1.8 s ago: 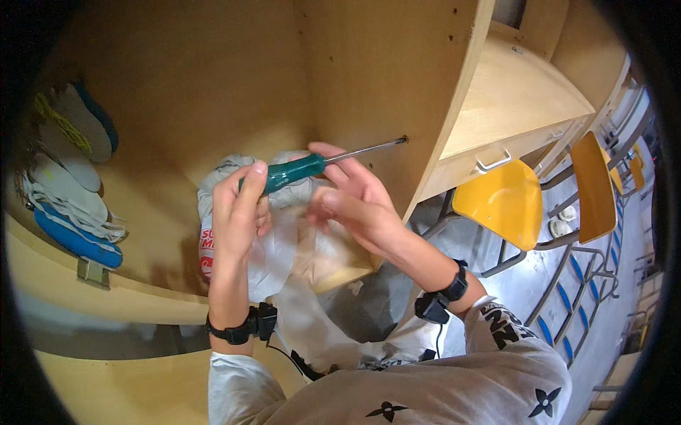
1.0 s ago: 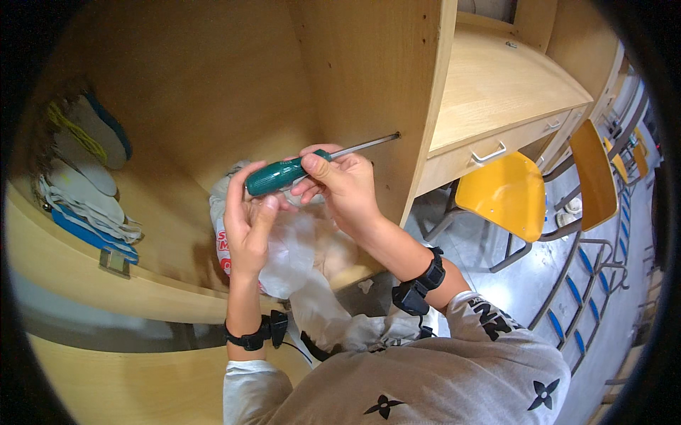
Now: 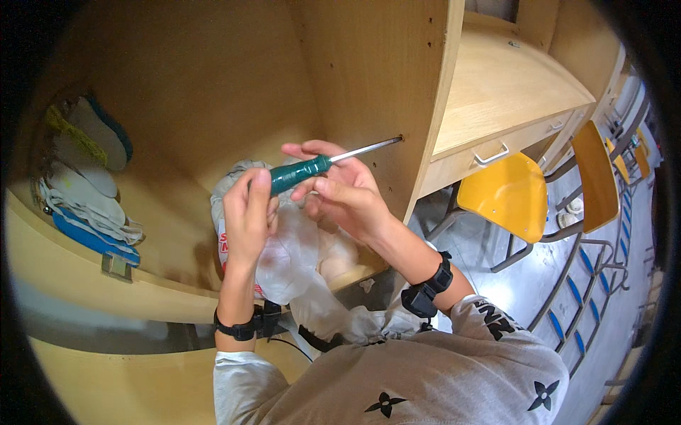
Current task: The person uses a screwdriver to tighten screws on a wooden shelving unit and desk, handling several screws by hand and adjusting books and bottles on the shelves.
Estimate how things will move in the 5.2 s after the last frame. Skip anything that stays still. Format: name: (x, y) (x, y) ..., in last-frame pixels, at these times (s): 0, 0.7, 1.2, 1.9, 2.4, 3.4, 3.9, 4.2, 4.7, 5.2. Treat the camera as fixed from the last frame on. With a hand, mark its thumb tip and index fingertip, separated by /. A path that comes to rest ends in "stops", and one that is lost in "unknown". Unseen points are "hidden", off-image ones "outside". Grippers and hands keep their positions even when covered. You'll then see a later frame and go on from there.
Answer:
green-handled screwdriver: (320, 164) (317, 156) (323, 169) (316, 160) (319, 159) (295, 160) (297, 164) (295, 160) (322, 170) (317, 174)
left hand: (267, 175)/(278, 180) (243, 161)/(262, 184) (264, 192)/(264, 200) (248, 163)/(269, 189) (259, 182)/(260, 174) (236, 193)/(242, 190) (259, 201)/(240, 168) (244, 176)/(247, 167) (299, 192)/(296, 165) (280, 166)/(296, 188)
right hand: (321, 169)/(306, 148) (318, 175)/(308, 145) (319, 177)/(307, 153) (308, 171)/(299, 152) (315, 178)/(307, 135) (300, 175)/(284, 140) (319, 160)/(305, 153) (316, 167)/(305, 154) (318, 177)/(310, 161) (341, 194)/(330, 172)

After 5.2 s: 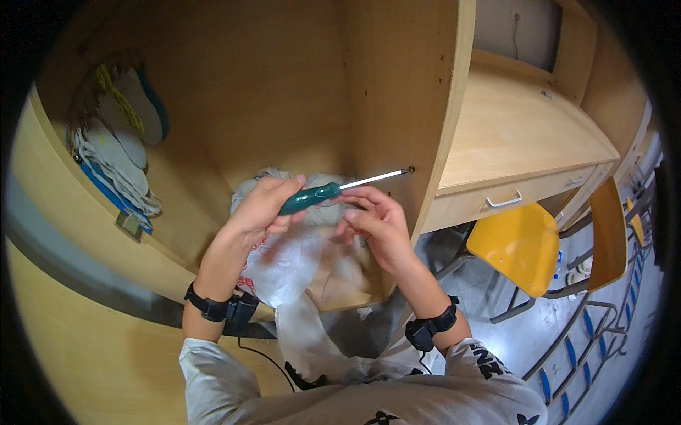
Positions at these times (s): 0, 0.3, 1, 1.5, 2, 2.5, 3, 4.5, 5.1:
green-handled screwdriver: (332, 190) (331, 187) (329, 184) (329, 178) (322, 177) (309, 181) (322, 179) (320, 173) (312, 177)
long metal screw: (411, 169) (412, 169) (408, 169) (407, 169) (401, 172) (393, 169) (403, 170) (400, 167) hidden
left hand: (300, 175)/(310, 198) (311, 194)/(312, 191) (303, 197)/(311, 177) (300, 193)/(296, 170) (282, 172)/(285, 170) (265, 161)/(278, 178) (275, 161)/(288, 176) (290, 192)/(284, 166) (273, 170)/(279, 177)
right hand: (349, 212)/(344, 191) (327, 195)/(320, 174) (364, 238)/(360, 236) (412, 165)/(399, 141) (412, 174)/(406, 164) (408, 173)/(400, 158) (367, 179)/(356, 157) (367, 183)/(357, 166) (308, 186)/(303, 155)

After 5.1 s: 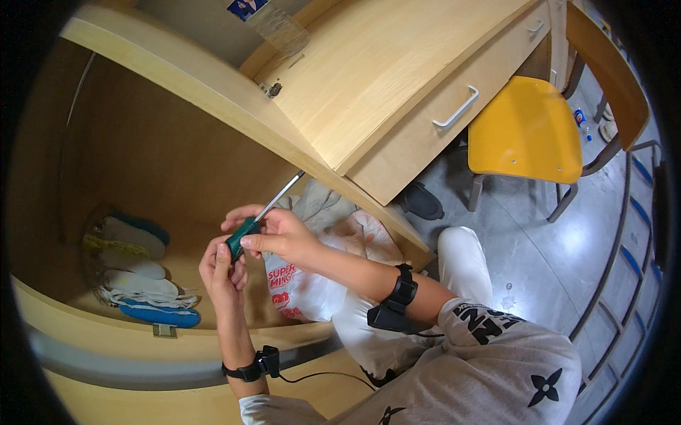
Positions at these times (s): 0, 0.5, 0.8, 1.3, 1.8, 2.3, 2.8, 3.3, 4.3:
green-handled screwdriver: (252, 224) (257, 224) (254, 229) (252, 223) (255, 222) (254, 217) (248, 223) (253, 224) (270, 233)
left hand: (220, 242)/(235, 238) (238, 257)/(226, 243) (202, 250)/(225, 243) (214, 253)/(225, 240) (206, 246)/(229, 239) (209, 237)/(224, 233) (216, 251)/(229, 241) (229, 259)/(217, 237) (263, 265)/(246, 254)
right hand: (245, 239)/(232, 215) (242, 243)/(238, 233) (246, 239)/(238, 227) (250, 231)/(239, 213) (253, 232)/(245, 212) (242, 229)/(239, 211) (235, 235)/(232, 224) (248, 231)/(247, 217) (314, 159)/(308, 161)

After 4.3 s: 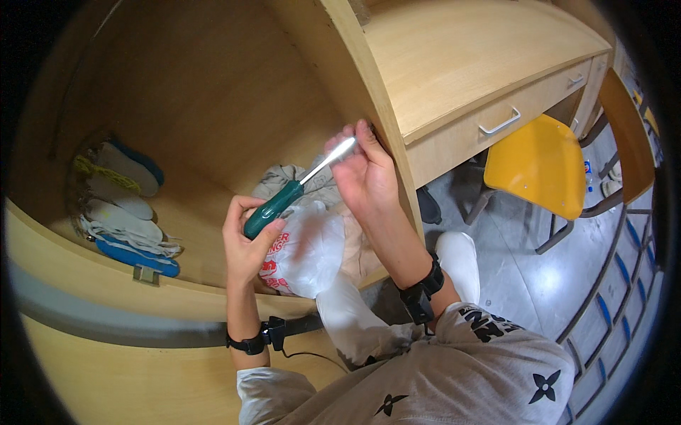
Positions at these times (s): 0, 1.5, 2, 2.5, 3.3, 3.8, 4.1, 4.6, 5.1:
green-handled screwdriver: (296, 188) (271, 196) (272, 196) (274, 198) (261, 207) (264, 205) (265, 203) (267, 204) (263, 199)
left hand: (281, 220)/(263, 204) (256, 228)/(241, 216) (257, 228)/(243, 215) (259, 229)/(246, 218) (248, 235)/(237, 227) (250, 233)/(239, 224) (252, 233)/(240, 224) (253, 232)/(243, 223) (252, 226)/(241, 218)

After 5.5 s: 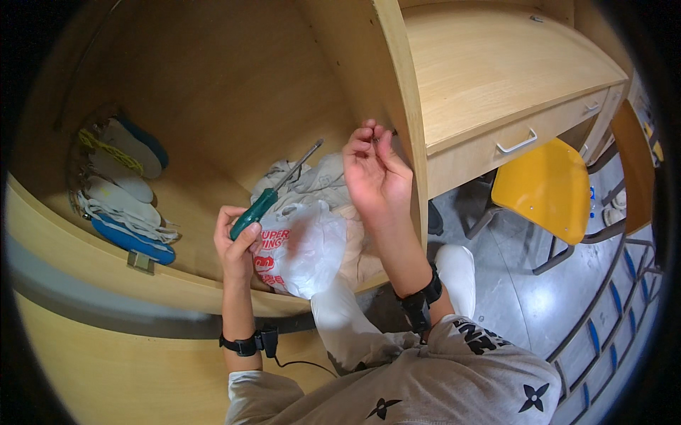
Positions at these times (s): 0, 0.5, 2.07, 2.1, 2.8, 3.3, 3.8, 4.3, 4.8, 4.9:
green-handled screwdriver: (270, 194) (272, 195) (270, 181) (271, 178) (314, 140) (306, 135) (314, 128) (343, 132) (349, 129) (349, 128)
long metal screw: (383, 135) (383, 137) (346, 153) (346, 155) (343, 190) (338, 177) (348, 183) (381, 193) (389, 190) (388, 189)
left hand: (256, 222)/(245, 213) (258, 224)/(247, 213) (261, 217)/(272, 197) (262, 215)/(279, 194) (324, 186)/(315, 170) (318, 175)/(316, 165) (335, 171)/(326, 151) (367, 177)/(364, 150) (371, 175)/(370, 151) (371, 175)/(372, 153)
right hand: (392, 133)/(379, 120) (394, 135)/(382, 126) (352, 159)/(347, 155) (352, 161)/(346, 156) (413, 195)/(420, 175) (425, 152)/(426, 134) (428, 147)/(427, 137) (427, 146)/(429, 130) stops

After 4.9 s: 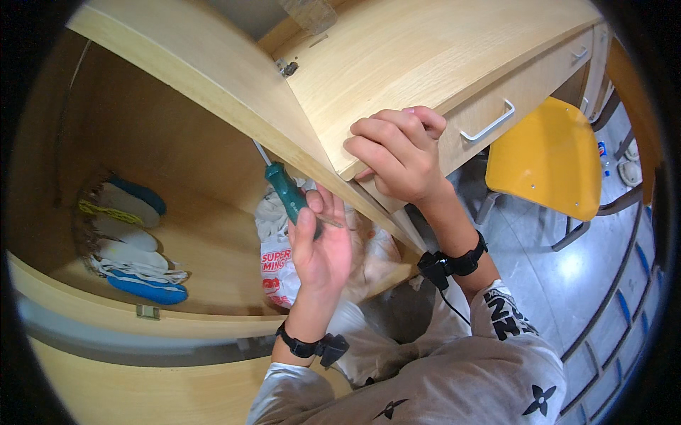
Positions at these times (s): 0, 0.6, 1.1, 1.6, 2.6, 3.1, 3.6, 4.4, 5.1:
green-handled screwdriver: (273, 170) (275, 175) (276, 177) (275, 178) (280, 176) (280, 180) (282, 178) (318, 199) (295, 206)
long metal screw: (330, 221) (335, 218) (333, 218) (336, 218) (341, 219) (351, 219) (361, 120) (336, 123) (336, 123)
left hand: (305, 213)/(309, 186) (306, 215)/(311, 191) (299, 214)/(313, 199) (305, 210)/(314, 198) (314, 214)/(313, 192) (323, 217)/(316, 198) (312, 215)/(320, 191) (334, 239)/(340, 214) (309, 245)/(319, 220)
right hand: (354, 166)/(359, 143) (356, 172)/(357, 148) (349, 175)/(348, 151) (349, 166)/(347, 145) (386, 185)/(379, 173) (355, 225)/(353, 217) (392, 131)/(388, 120) (383, 145)/(374, 136) (421, 140)/(398, 133)

